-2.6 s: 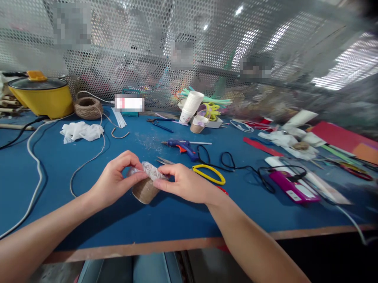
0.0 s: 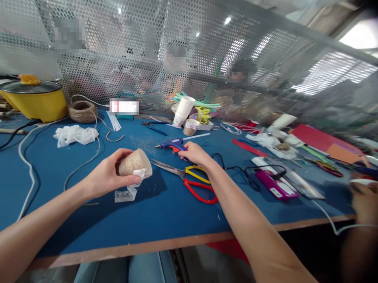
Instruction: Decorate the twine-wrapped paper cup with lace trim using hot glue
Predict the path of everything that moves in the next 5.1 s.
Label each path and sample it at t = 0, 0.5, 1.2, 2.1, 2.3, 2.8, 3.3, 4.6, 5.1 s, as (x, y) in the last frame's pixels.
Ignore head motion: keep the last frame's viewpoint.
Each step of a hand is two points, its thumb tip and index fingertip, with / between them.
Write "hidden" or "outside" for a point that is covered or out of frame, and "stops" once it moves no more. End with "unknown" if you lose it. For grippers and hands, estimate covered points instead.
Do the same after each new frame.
twine-wrapped paper cup: (134, 164) (133, 176) stops
blue hot glue gun: (175, 147) (184, 154) (185, 168) (185, 167) (185, 167) (185, 168) (185, 169) (185, 169) (185, 166)
left hand: (141, 176)/(136, 156) (137, 188)/(141, 171) (136, 187)/(137, 173) (136, 187)/(136, 173) (136, 187)/(136, 174) (137, 188)/(137, 174) (137, 188)/(137, 174) stops
right hand: (176, 149)/(177, 148) (177, 167)/(174, 166) (178, 178)/(183, 179) (178, 176)/(182, 177) (178, 177)/(181, 177) (177, 177)/(182, 177) (177, 177)/(181, 177) (178, 179)/(182, 179) (178, 177)/(181, 175)

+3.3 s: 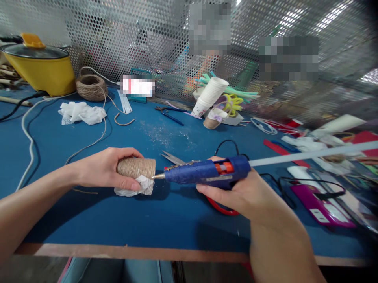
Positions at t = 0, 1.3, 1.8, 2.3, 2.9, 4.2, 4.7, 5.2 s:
blue hot glue gun: (210, 173) (209, 173) (210, 169) (209, 171) (209, 170) (211, 164) (212, 165) (214, 162)
left hand: (142, 186)/(144, 167) (142, 188)/(144, 166) (142, 190)/(146, 167) (143, 188)/(146, 164) (142, 189)/(146, 163) (143, 191)/(149, 161) stops
right hand: (195, 182)/(200, 182) (196, 184)/(202, 184) (196, 181)/(201, 179) (196, 181)/(201, 181) (196, 180)/(199, 178) (197, 175)/(203, 178) (198, 176)/(203, 178) (198, 174)/(201, 173)

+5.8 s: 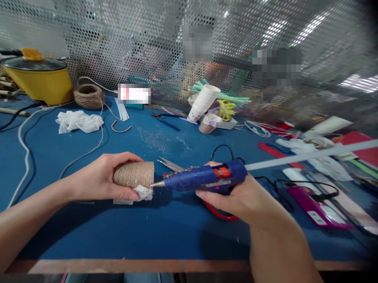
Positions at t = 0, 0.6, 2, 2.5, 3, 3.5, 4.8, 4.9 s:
twine-wrapped paper cup: (135, 175) (137, 174) (148, 161) (155, 169) (159, 168) (148, 177) (142, 198) (141, 201)
white lace strip: (141, 194) (141, 191) (148, 180) (153, 178) (148, 175) (143, 174) (141, 189) (141, 192)
blue hot glue gun: (207, 178) (201, 150) (192, 149) stops
left hand: (139, 195)/(144, 166) (141, 194)/(144, 165) (148, 184)/(147, 161) (157, 191)/(140, 172) (156, 197)/(147, 175) (138, 166)/(133, 170) (138, 173)/(131, 176) (138, 174)/(131, 178)
right hand: (195, 189)/(198, 186) (199, 159)/(197, 162) (163, 167)/(164, 175) (166, 167)/(163, 174) (164, 170)/(161, 177) (162, 184)/(157, 191) (162, 202)/(158, 213) (163, 204)/(159, 216)

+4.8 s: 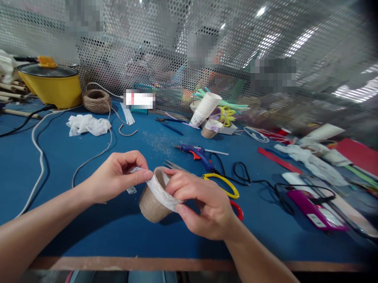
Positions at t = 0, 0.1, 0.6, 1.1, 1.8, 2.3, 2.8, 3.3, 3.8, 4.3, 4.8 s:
twine-wrapped paper cup: (158, 198) (158, 200) (163, 221) (178, 225) (175, 229) (168, 215) (169, 202) (168, 208) stops
white lace strip: (156, 189) (156, 192) (165, 199) (171, 195) (166, 206) (162, 205) (162, 197) (161, 194) stops
left hand: (152, 174)/(145, 178) (153, 176)/(145, 179) (158, 180)/(160, 175) (158, 195)/(151, 183) (157, 204)/(147, 204) (154, 198)/(150, 201) (153, 191)/(148, 196) (155, 192)/(148, 194) (154, 190)/(146, 192) (154, 191)/(147, 194) (150, 190)/(143, 193)
right hand: (176, 201)/(174, 212) (177, 203)/(176, 214) (188, 210)/(192, 219) (200, 202)/(198, 203) (198, 203)/(179, 197) (174, 192)/(170, 192) (179, 178)/(172, 177) (195, 165)/(188, 182) (195, 179)/(178, 187) (198, 163)/(177, 169) (201, 146)/(200, 156)

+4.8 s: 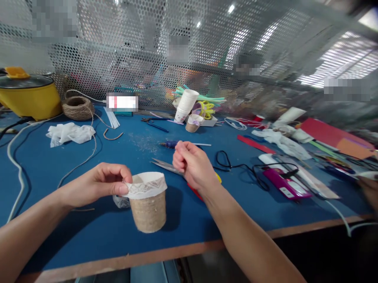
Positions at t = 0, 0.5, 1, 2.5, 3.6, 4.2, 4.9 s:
twine-wrapped paper cup: (148, 204) (144, 191) (152, 188) (146, 181) (136, 175) (135, 170) (134, 166)
white lace strip: (142, 189) (137, 179) (140, 180) (138, 178) (127, 168) stops
blue hot glue gun: (172, 145) (172, 145) (172, 145) (172, 145) (198, 152) (188, 159) (187, 160)
left hand: (131, 188)/(127, 192) (130, 180)/(125, 182) (140, 214)/(151, 159) (139, 186)/(130, 183) (132, 176)/(126, 169) (134, 171)/(125, 166) (133, 171)/(124, 164)
right hand: (176, 140)/(178, 150) (164, 163)/(153, 149) (140, 191)/(140, 164) (139, 192)/(144, 154) (182, 164)/(182, 168) (173, 169)/(179, 177) (172, 170)/(181, 179)

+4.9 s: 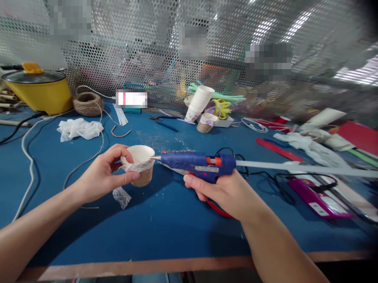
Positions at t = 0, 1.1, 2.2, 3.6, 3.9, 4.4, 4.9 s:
twine-wrapped paper cup: (141, 167) (142, 169) (143, 170) (139, 162) stops
right hand: (182, 175)/(191, 186) (180, 177)/(186, 184) (179, 175)/(183, 183) (182, 173)/(190, 183) (182, 174)/(190, 184) (186, 169)/(192, 179) (186, 168)/(191, 176)

